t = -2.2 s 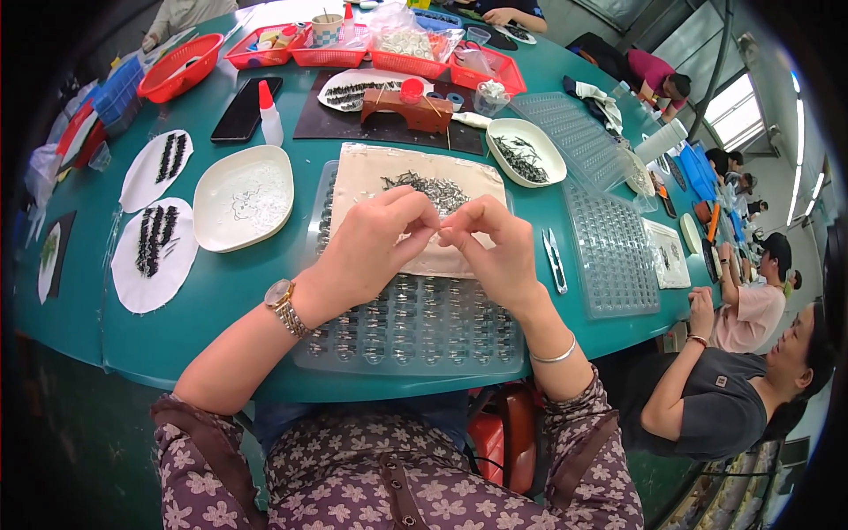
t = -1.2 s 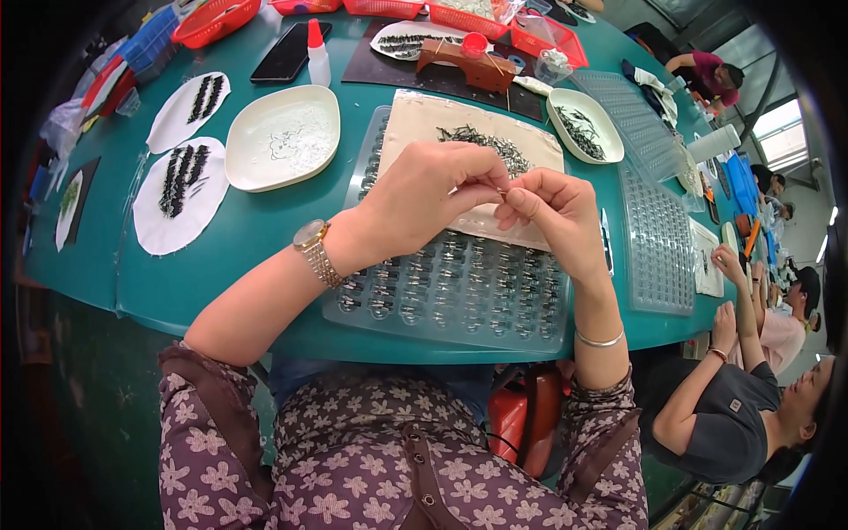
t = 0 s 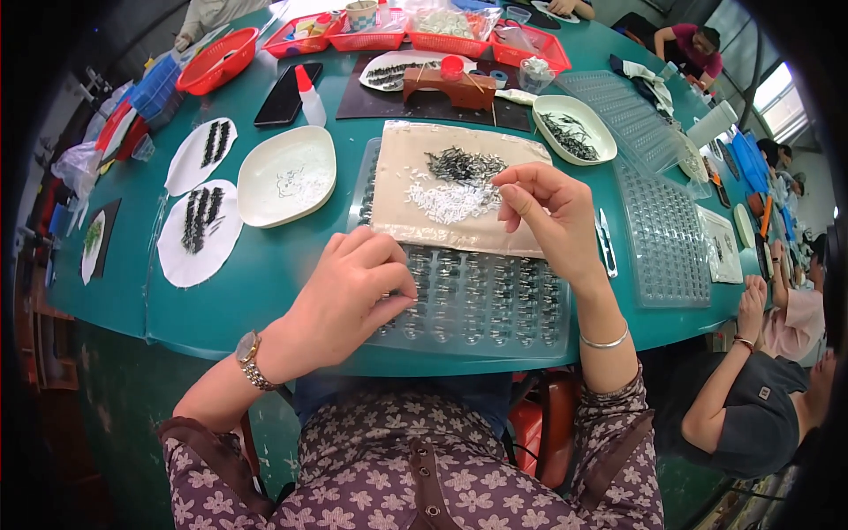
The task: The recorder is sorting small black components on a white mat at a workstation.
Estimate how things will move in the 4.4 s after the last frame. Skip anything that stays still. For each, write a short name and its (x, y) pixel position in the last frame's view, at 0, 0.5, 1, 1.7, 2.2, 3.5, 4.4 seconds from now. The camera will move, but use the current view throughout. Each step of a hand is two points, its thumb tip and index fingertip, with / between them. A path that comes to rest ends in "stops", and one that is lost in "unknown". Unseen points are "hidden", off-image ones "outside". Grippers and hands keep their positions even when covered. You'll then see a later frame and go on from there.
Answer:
thin black component: hidden hidden hidden (469, 161) (507, 167) (466, 178) (470, 194)
left hand: (403, 293)/(405, 288) (433, 175)/(433, 170) (438, 162)/(436, 159) (455, 168)/(457, 165) (498, 169)/(499, 167) (458, 185)/(461, 182) (454, 198)/(460, 192)

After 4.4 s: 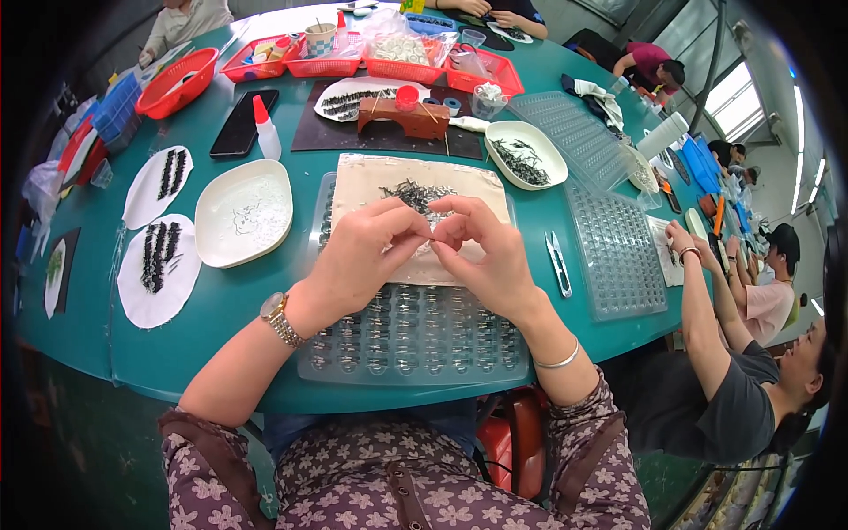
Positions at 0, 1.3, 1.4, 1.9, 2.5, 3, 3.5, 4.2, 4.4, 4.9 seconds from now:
thin black component: (431, 238) (480, 213) (484, 215) (436, 233) (441, 237) (443, 237) (451, 233) (431, 225) stops
left hand: (415, 243)/(421, 236) (465, 222)/(474, 218) (468, 224)/(477, 220) (417, 239)/(426, 230) (428, 238)/(433, 236) (427, 239)/(433, 236) (437, 241)/(442, 237) (422, 232)/(425, 229) (422, 237)/(426, 233) (408, 236)/(413, 233)
right hand: (440, 250)/(432, 210) (504, 218)/(509, 215) (504, 222)/(509, 217) (444, 247)/(450, 222) (448, 245)/(454, 231) (452, 240)/(454, 225) (473, 223)/(467, 217) (471, 222)/(470, 218) (474, 220)/(474, 218) (446, 232)/(448, 229)

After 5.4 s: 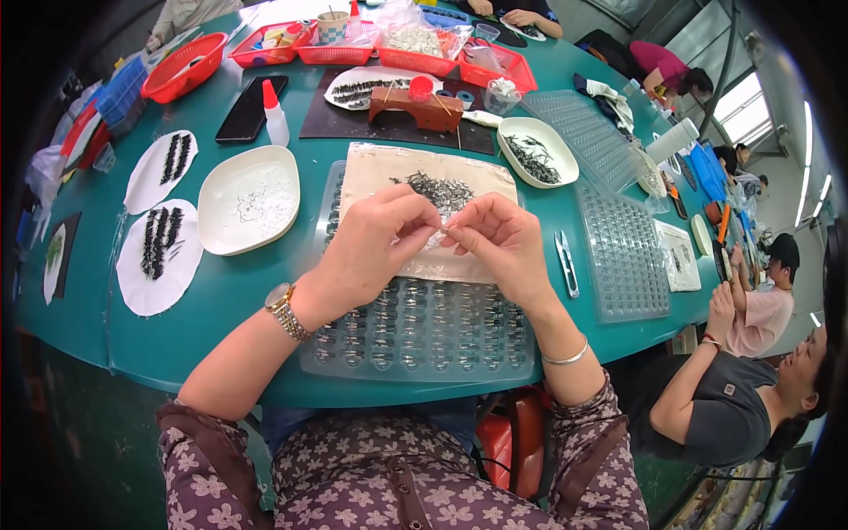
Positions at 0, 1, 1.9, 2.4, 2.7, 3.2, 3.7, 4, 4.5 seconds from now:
thin black component: (441, 228) (477, 210) (444, 234) (393, 348) (389, 346) hidden hidden hidden hidden
left hand: (427, 233)/(430, 228) (454, 224)/(460, 219) (419, 242)/(425, 232) (379, 342)/(380, 339) (375, 348)/(375, 343) (382, 260)/(382, 255) (414, 198)/(415, 195) (436, 198)/(435, 194) (445, 199)/(449, 196)
right hand: (451, 235)/(456, 223) (479, 226)/(487, 214) (449, 239)/(451, 242) (453, 245)/(450, 247) (458, 237)/(454, 239) (482, 214)/(475, 211) (514, 188)/(507, 186) (513, 191)/(507, 189) (494, 225)/(492, 220)

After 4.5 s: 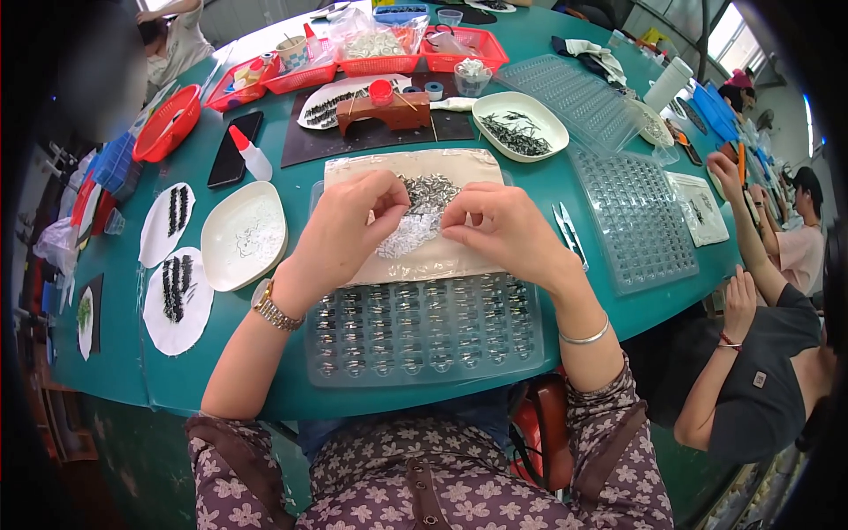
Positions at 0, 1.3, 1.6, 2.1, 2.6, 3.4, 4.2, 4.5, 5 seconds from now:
thin black component: (407, 208) (398, 250) (398, 256) (397, 253) (397, 259) (397, 264) (404, 258) (401, 243) (399, 242)
left hand: (397, 214)/(400, 209) (384, 261)/(394, 247) (386, 262)/(395, 234) (382, 260)/(389, 224) (379, 267)/(389, 228) (387, 265)/(397, 241) (390, 264)/(388, 228) (387, 253)/(388, 216) (386, 251)/(388, 218)
right hand: (453, 227)/(449, 223) (411, 254)/(408, 244) (410, 256)/(406, 245) (410, 257)/(404, 245) (408, 260)/(405, 246) (407, 265)/(412, 256) (414, 252)/(407, 248) (432, 237)/(429, 228) (482, 297)/(481, 294)

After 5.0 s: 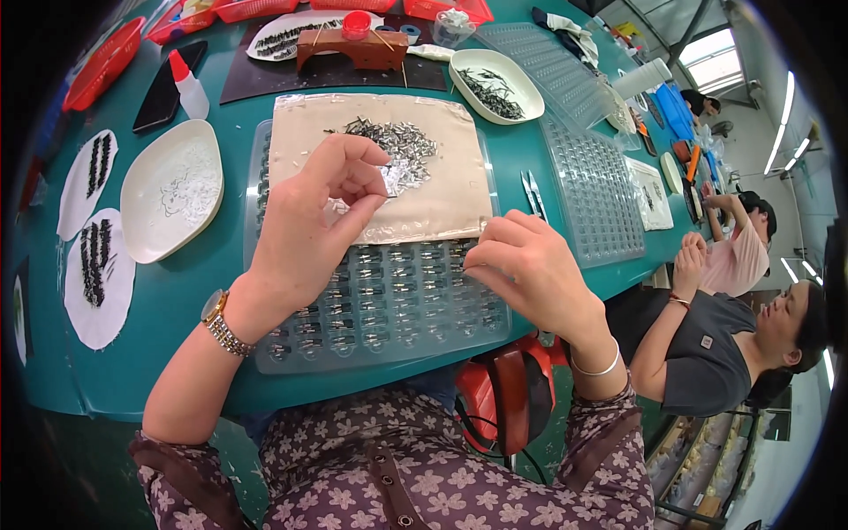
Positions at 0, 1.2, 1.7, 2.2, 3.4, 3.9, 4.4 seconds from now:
thin black component: (390, 196) (378, 200) (376, 198) (375, 199) (380, 197) (371, 200) (377, 195)
left hand: (369, 205)/(380, 162) (357, 209)/(371, 171) stops
right hand: (476, 270)/(477, 267) (466, 271)/(466, 267) (473, 259)/(475, 254) (467, 270)/(465, 265) (465, 273)/(470, 265) (470, 257)/(470, 251) (470, 274)/(471, 269)

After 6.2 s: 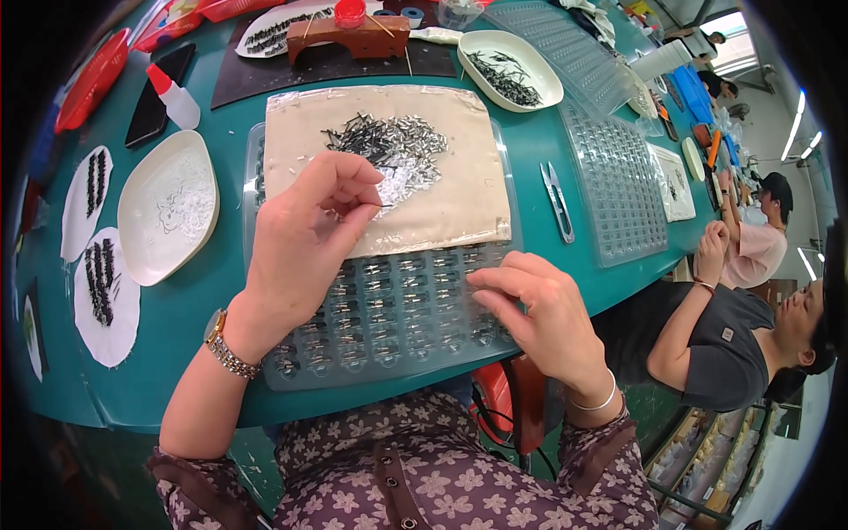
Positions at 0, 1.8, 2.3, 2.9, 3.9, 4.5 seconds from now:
thin black component: hidden (351, 217) (355, 220) hidden (299, 327) (352, 225)
right hand: (483, 297)/(478, 284) (404, 292)/(400, 286) (402, 289)/(403, 283) (408, 292)/(409, 287) (390, 437)/(370, 419) (400, 324)/(391, 310)

